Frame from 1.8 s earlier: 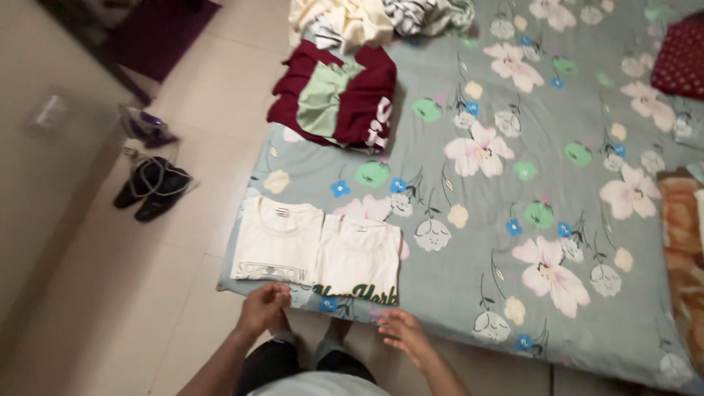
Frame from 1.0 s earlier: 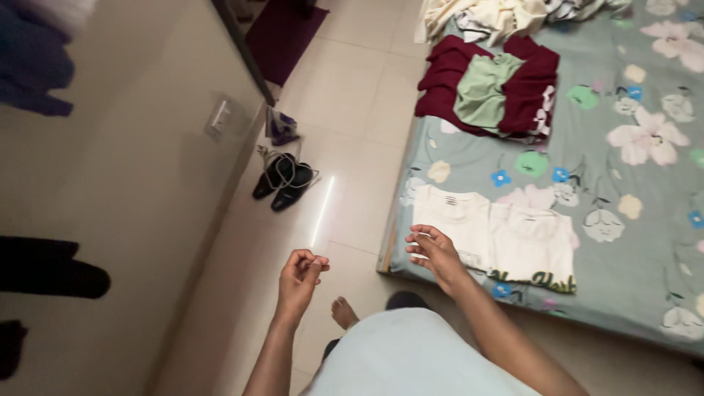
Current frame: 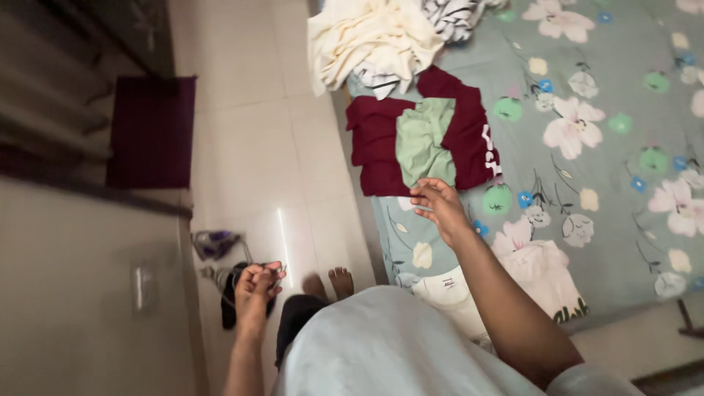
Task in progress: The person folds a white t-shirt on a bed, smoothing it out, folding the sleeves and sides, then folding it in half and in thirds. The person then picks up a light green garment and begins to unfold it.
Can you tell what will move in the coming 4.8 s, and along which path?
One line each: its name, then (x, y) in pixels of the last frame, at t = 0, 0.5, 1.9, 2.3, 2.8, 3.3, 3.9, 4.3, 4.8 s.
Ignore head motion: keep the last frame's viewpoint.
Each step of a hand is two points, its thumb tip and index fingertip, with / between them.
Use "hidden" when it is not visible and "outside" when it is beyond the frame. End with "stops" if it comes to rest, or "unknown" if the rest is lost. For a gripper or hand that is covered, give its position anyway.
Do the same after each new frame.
light green garment: (425, 141) (425, 141) (359, 13) (349, 100) (279, 233) (317, 357) outside outside outside
left hand: (266, 270)/(265, 272) (273, 127)/(270, 129) outside (381, 40)/(372, 62) (332, 208)/(345, 214) (338, 360)/(354, 376) outside outside outside
right hand: (419, 189)/(418, 187) (405, 169)/(408, 170) outside/(341, 5) (350, 65)/(368, 82) (244, 258)/(266, 259) outside/(318, 392) outside outside outside

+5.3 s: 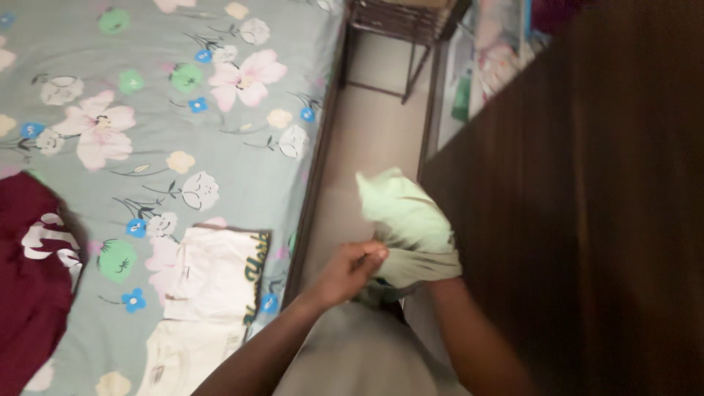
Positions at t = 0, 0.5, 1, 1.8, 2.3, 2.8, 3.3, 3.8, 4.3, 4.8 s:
light green garment: (409, 231) (370, 123) outside outside outside (349, 6) (396, 141) (392, 206) (324, 203) (333, 376)
left hand: (386, 254)/(385, 262) (325, 94)/(339, 102) (319, 36)/(303, 32) (260, 16)/(262, 10) outside outside (440, 225)/(419, 219) (416, 256)/(398, 252) (336, 124)/(327, 131) (355, 343)/(346, 349)
right hand: (407, 215)/(393, 204) (397, 112)/(381, 111) outside outside outside (353, 42)/(357, 56) (353, 81)/(353, 97) (357, 164)/(351, 170) (335, 273)/(335, 285) (316, 372)/(317, 381)

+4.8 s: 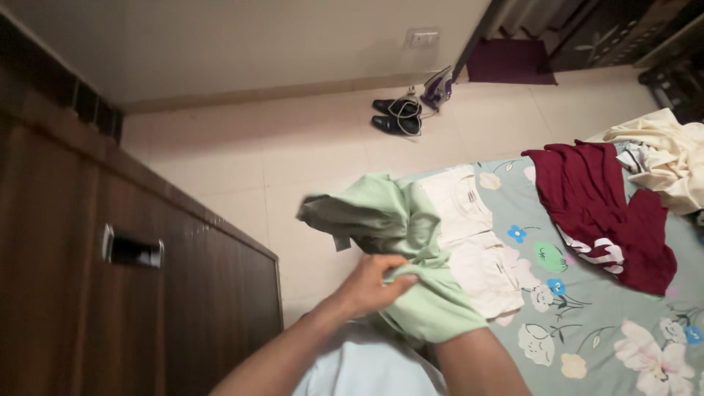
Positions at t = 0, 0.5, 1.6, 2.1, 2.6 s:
light green garment: (401, 242) (385, 246) (432, 299) (413, 331) (397, 291)
left hand: (414, 277)/(411, 267) (307, 161)/(307, 168) (413, 276)/(398, 256) (360, 299)/(349, 296) (306, 261)/(317, 271)
right hand: (407, 238)/(397, 231) (500, 304)/(487, 293) (474, 331)/(439, 331) (474, 338)/(480, 361) (539, 273)/(545, 285)

